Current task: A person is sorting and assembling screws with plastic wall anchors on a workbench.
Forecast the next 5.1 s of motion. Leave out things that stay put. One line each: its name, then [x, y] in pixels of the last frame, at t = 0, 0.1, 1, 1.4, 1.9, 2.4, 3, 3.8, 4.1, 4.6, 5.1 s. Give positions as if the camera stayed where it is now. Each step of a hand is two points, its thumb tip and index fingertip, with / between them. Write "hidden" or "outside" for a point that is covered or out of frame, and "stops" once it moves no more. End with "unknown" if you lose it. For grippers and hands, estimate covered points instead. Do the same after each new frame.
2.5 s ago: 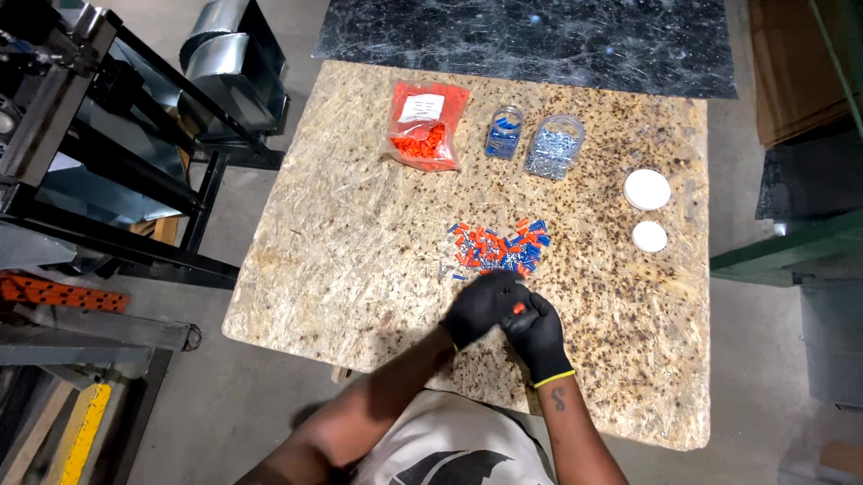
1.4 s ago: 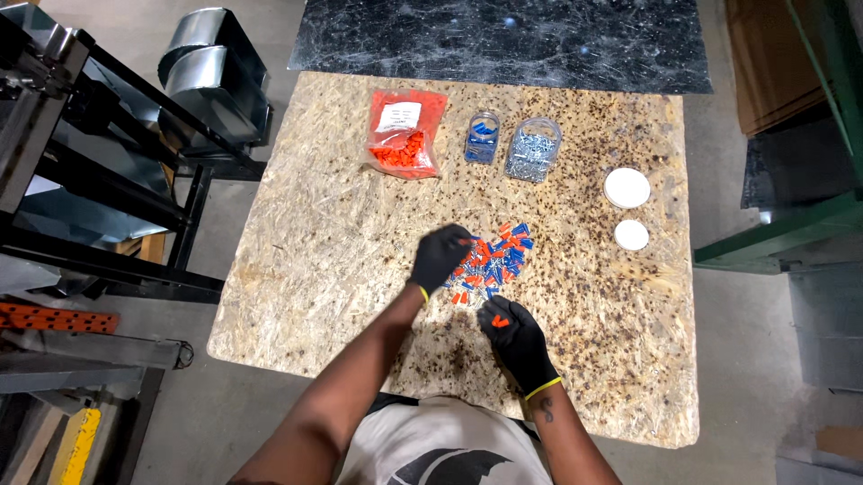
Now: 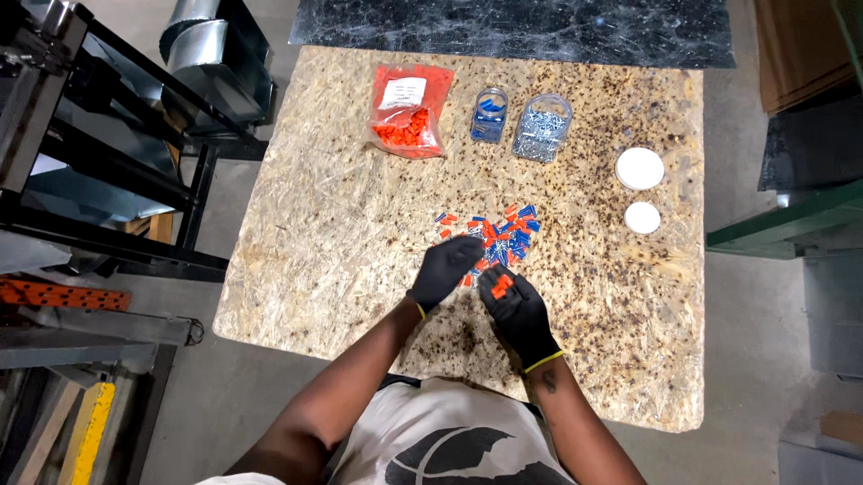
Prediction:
handful of orange wall anchors: [502, 287] [504, 291] [508, 300] [506, 290] [515, 295] [517, 295] [516, 299] [502, 301] [513, 303] [505, 304] [485, 290]
left hand: [485, 255]/[485, 243] [482, 251]/[481, 235] [484, 240]/[485, 229] [487, 243]/[490, 231] [464, 259]/[468, 243] [462, 270]/[468, 250] [477, 258]/[486, 251] [495, 284]/[496, 267] [472, 292]/[474, 277] [468, 286]/[475, 277] [476, 264]/[477, 255]
right hand: [513, 276]/[496, 266] [514, 281]/[499, 271] [518, 286]/[503, 278] [516, 277]/[501, 269] [532, 284]/[513, 269] [539, 291]/[516, 271] [536, 294]/[515, 276] [520, 293]/[502, 280] [531, 294]/[513, 279] [521, 293]/[503, 282] [501, 273]/[479, 265]

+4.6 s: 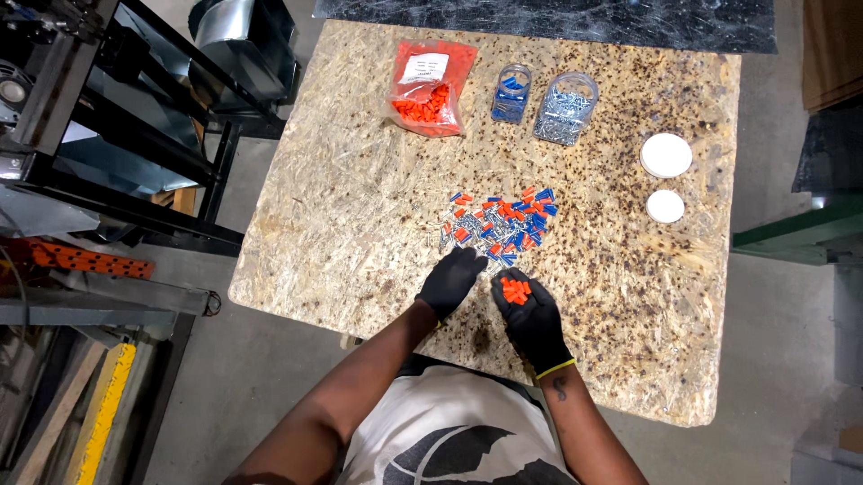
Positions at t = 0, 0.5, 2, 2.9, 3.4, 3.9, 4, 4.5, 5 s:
handful of orange wall anchors: [515, 291] [496, 276] hidden hidden hidden hidden hidden hidden hidden
handful of orange wall anchors: hidden hidden hidden hidden [445, 199] [490, 259] [492, 263] [491, 278] [488, 282]
left hand: [478, 270]/[486, 261] [487, 246]/[489, 238] [456, 179]/[453, 172] [462, 192]/[462, 197] [453, 209]/[454, 198] [439, 218]/[444, 211] [435, 216]/[440, 212] [444, 235]/[446, 225] [444, 237]/[438, 230]
right hand: [533, 281]/[514, 269] [512, 259]/[491, 250] [513, 223]/[496, 217] [503, 259]/[484, 254] [501, 254]/[483, 248] [495, 246]/[479, 239] [497, 250]/[483, 242] [499, 264]/[484, 255] [496, 269]/[481, 260]

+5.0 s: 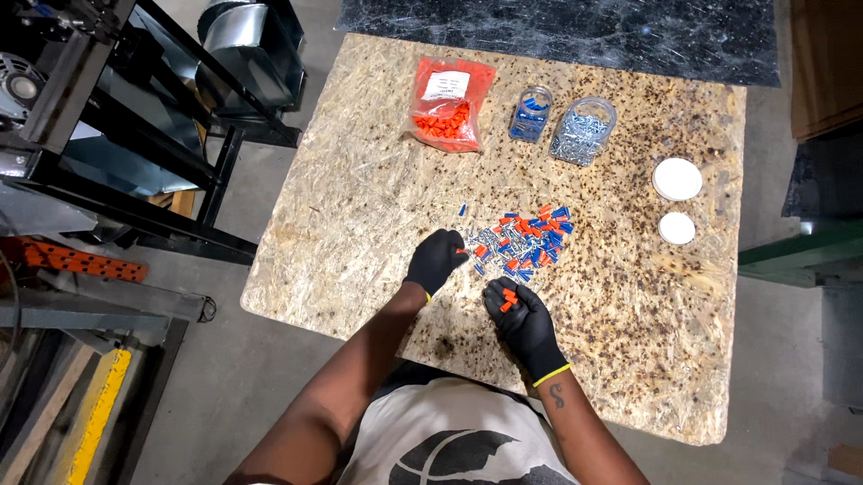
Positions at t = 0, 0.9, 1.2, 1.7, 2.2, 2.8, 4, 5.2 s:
handful of orange wall anchors: [508, 300] [518, 310] [520, 312] [516, 310] [518, 311] [519, 309] [502, 273] [461, 121]
left hand: [467, 254]/[461, 247] [482, 258]/[491, 245] [481, 255]/[488, 249] [484, 258]/[486, 247] [487, 260]/[494, 250] [486, 258]/[492, 249] [457, 209]/[459, 198] [446, 108]/[443, 91]
right hand: [517, 288]/[501, 278] [536, 297]/[515, 286] [537, 298]/[517, 288] [533, 295]/[512, 286] [536, 295]/[515, 286] [538, 294]/[516, 285] [517, 261]/[499, 250] [485, 100]/[460, 105]

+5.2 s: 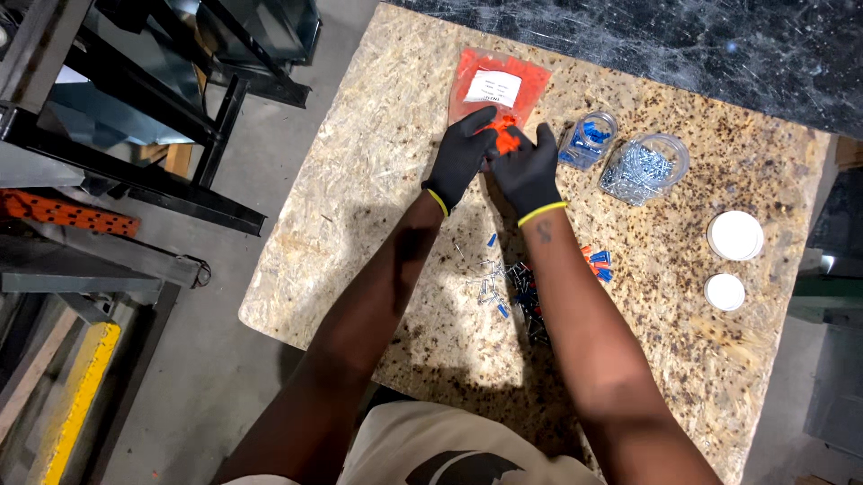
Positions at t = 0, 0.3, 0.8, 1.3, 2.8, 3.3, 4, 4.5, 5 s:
few orange wall anchors: hidden hidden hidden hidden [562, 346] [551, 334] [536, 270] hidden hidden
left hand: [494, 131]/[493, 109] [493, 138]/[491, 116] [513, 234]/[518, 228] [533, 262]/[544, 248] [531, 262]/[543, 248] [561, 299]/[569, 291] [489, 132]/[487, 115] [480, 114]/[485, 99] [502, 246]/[506, 238]
right hand: [538, 122]/[506, 121] [561, 155]/[536, 146] [595, 334]/[583, 316] [590, 336]/[577, 320] [585, 335]/[566, 314] [573, 318]/[555, 302] [554, 246]/[537, 236] [569, 112]/[517, 126] [554, 290]/[534, 306]

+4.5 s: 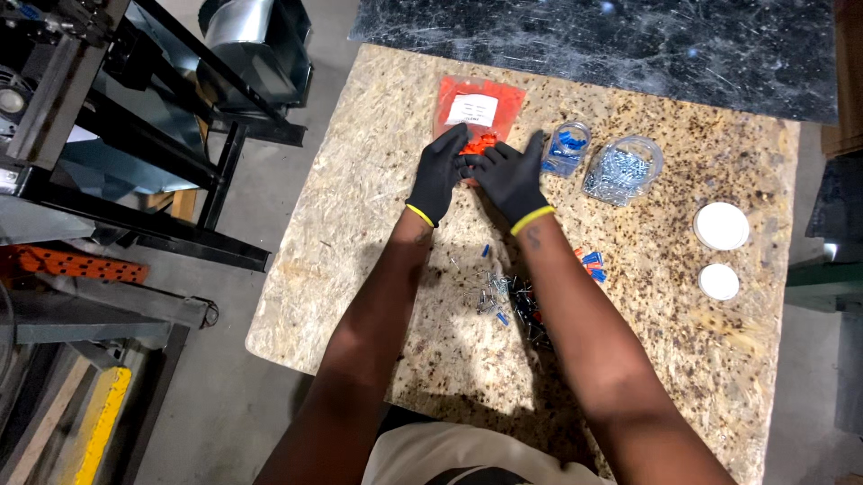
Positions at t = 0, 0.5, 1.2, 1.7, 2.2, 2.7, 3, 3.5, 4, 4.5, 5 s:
handful of blue wall anchors: hidden hidden hidden hidden [541, 358] [557, 367] [558, 368] [565, 373] [566, 372] stops
left hand: [461, 136]/[465, 122] [495, 258]/[498, 250] [487, 251]/[489, 244] [494, 279]/[500, 271] [525, 313]/[532, 305] [525, 310]/[528, 303] [525, 320]/[530, 309] [559, 337]/[565, 330] [559, 322]/[563, 321] [551, 319]/[555, 310] [552, 317]/[556, 302]
right hand: [543, 127]/[498, 144] [548, 295]/[530, 313] [500, 343]/[501, 328] [502, 361]/[503, 346] [558, 343]/[542, 331] [583, 352]/[558, 340] [577, 354]/[555, 342] [582, 361]/[565, 346] [585, 360]/[565, 345] [590, 359]/[570, 346] [591, 356]/[571, 342]

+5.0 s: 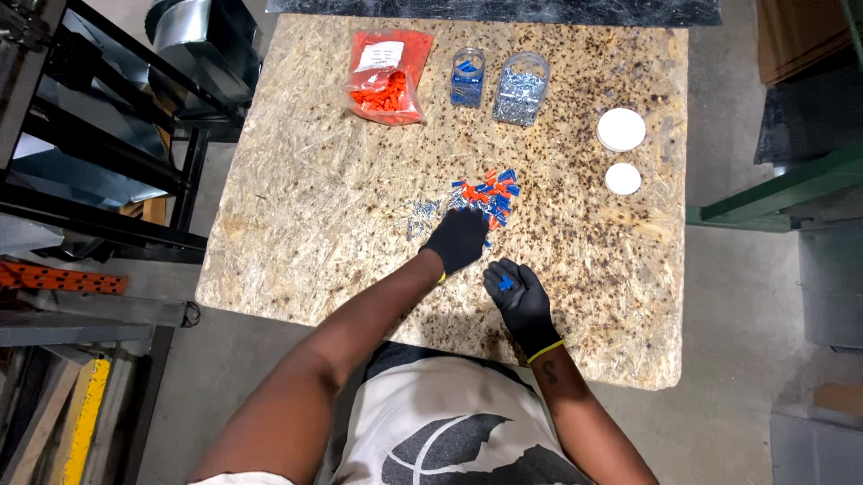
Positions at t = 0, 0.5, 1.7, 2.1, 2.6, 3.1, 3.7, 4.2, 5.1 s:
left hand: [480, 236]/[483, 223] [487, 235]/[491, 236] [493, 230]/[492, 214] [493, 229]/[495, 215] [509, 246]/[502, 235] [507, 207]/[510, 203] [505, 209]/[511, 209] [503, 223]/[506, 210] [505, 223]/[511, 214]
right hand: [520, 266]/[502, 258] [522, 263]/[506, 255] [523, 261]/[509, 250] [526, 265]/[511, 255] [531, 263]/[517, 251] [536, 269]/[520, 257] stops

